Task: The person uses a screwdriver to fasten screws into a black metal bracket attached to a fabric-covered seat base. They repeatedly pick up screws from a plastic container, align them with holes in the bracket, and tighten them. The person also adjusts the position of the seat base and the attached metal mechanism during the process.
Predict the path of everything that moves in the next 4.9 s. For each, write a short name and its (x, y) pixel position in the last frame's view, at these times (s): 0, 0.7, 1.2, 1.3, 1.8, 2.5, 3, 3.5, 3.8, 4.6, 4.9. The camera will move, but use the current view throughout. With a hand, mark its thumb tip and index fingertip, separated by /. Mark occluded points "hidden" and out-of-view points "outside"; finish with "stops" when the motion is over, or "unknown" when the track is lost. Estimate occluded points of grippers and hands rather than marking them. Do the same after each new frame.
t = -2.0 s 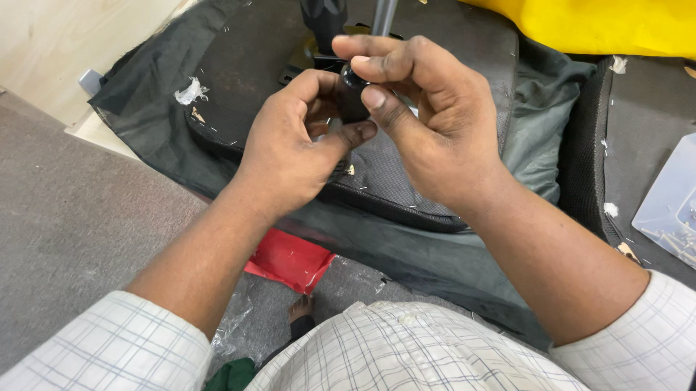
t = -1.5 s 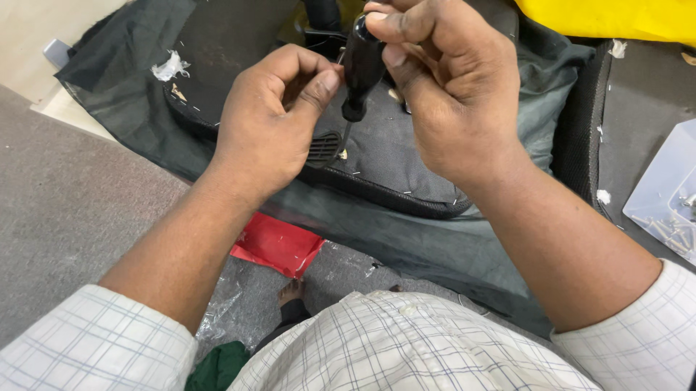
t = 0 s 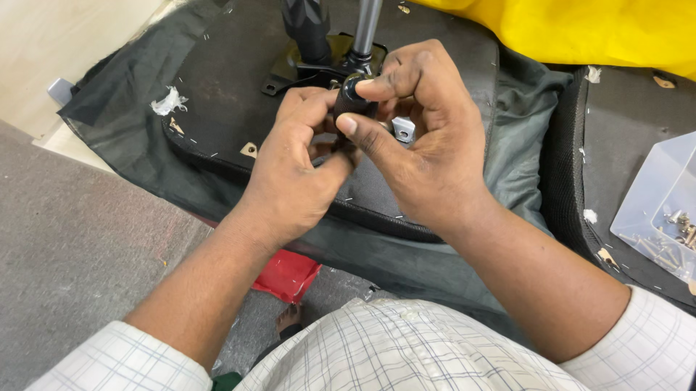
black-handled screwdriver: (350, 113) (361, 112) (349, 128) (348, 125) (352, 115) (355, 130) (353, 127) (357, 122) (356, 131) (361, 120) (357, 128)
left hand: (355, 154)/(356, 108) (363, 149)/(349, 111) (360, 166)/(355, 119) (348, 159)/(339, 102) (355, 147)/(342, 93) (375, 155)/(353, 107) (370, 152)/(350, 100) (358, 156)/(339, 78) (371, 160)/(334, 94) (355, 150)/(346, 92) (378, 157)/(342, 103)
right hand: (349, 125)/(370, 97) (347, 119)/(355, 79) (341, 141)/(359, 111) (359, 139)/(359, 108) (361, 135)/(363, 103) (351, 122)/(357, 91) (359, 122)/(359, 85) (366, 124)/(364, 99) (359, 123)/(372, 107) (384, 120)/(372, 96) (351, 144)/(384, 118)

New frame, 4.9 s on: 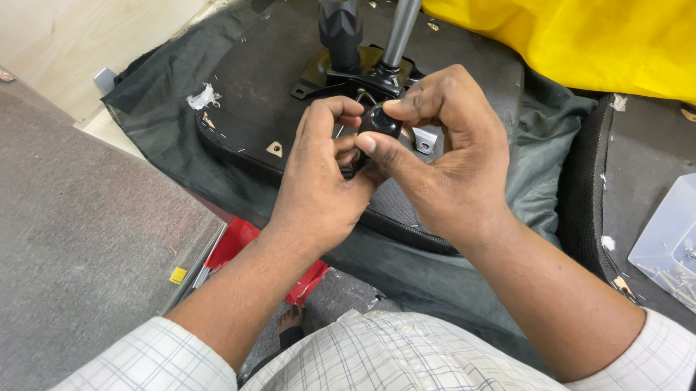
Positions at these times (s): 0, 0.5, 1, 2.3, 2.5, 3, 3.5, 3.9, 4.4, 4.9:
black-handled screwdriver: (373, 133) (374, 134) (401, 131) (376, 128) (378, 129) (382, 132) (374, 128) (374, 123) (371, 133) (376, 117)
left hand: (392, 161)/(359, 107) (390, 167)/(383, 114) (391, 162)/(377, 134) (369, 157)/(363, 96) (387, 167)/(374, 110) (390, 163)/(380, 113) (371, 154)/(376, 134) (378, 158)/(371, 136) (383, 157)/(364, 148) (382, 158)/(359, 140)
right hand: (367, 147)/(401, 124) (374, 130)/(402, 118) (378, 139)/(404, 112) (391, 146)/(405, 100) (394, 123)/(409, 94) (394, 124)/(387, 86) (384, 124)/(388, 86) (373, 129)/(380, 91) (379, 126)/(355, 91) (367, 126)/(361, 84)

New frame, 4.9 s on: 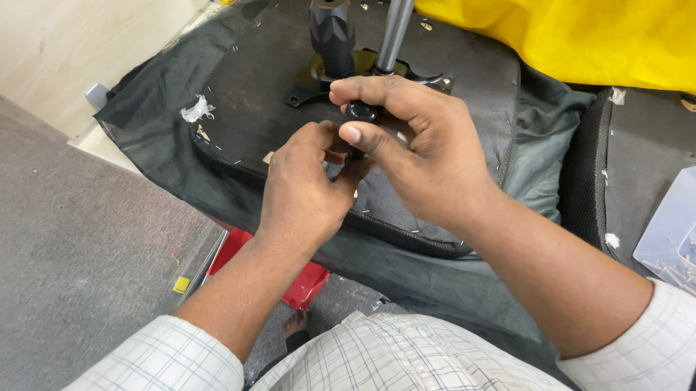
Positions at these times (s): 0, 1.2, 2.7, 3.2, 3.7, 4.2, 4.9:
black-handled screwdriver: (358, 122) (360, 128) (357, 125) (360, 131) (368, 148) (364, 158) (380, 147)
left hand: (369, 161)/(344, 145) (369, 164)/(368, 140) (370, 166)/(358, 153) (375, 181)/(364, 164) (383, 176)/(377, 164) (372, 189)/(372, 181) (383, 185)/(367, 169)
right hand: (346, 133)/(338, 91) (356, 131)/(366, 85) (345, 130)/(344, 84) (348, 140)/(344, 102) (368, 124)/(346, 147) (366, 117)/(355, 146) (371, 119)/(363, 154)

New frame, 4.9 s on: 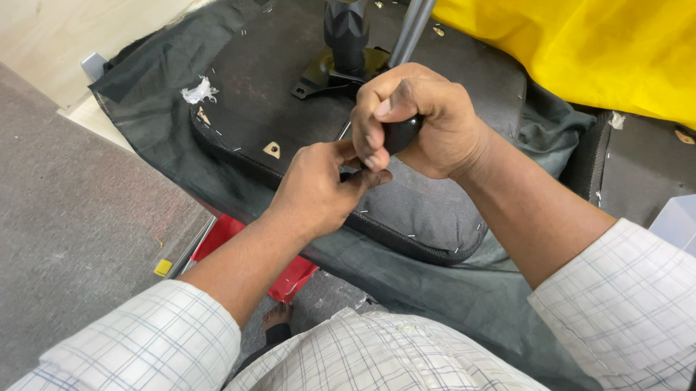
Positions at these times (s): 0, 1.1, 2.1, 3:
left hand: (391, 177)/(375, 161) (385, 181)/(361, 151) (374, 187)/(369, 171) (380, 188)/(372, 171)
right hand: (393, 108)/(380, 141) (378, 109)/(355, 130) (404, 91)/(380, 135) (383, 86)/(390, 132)

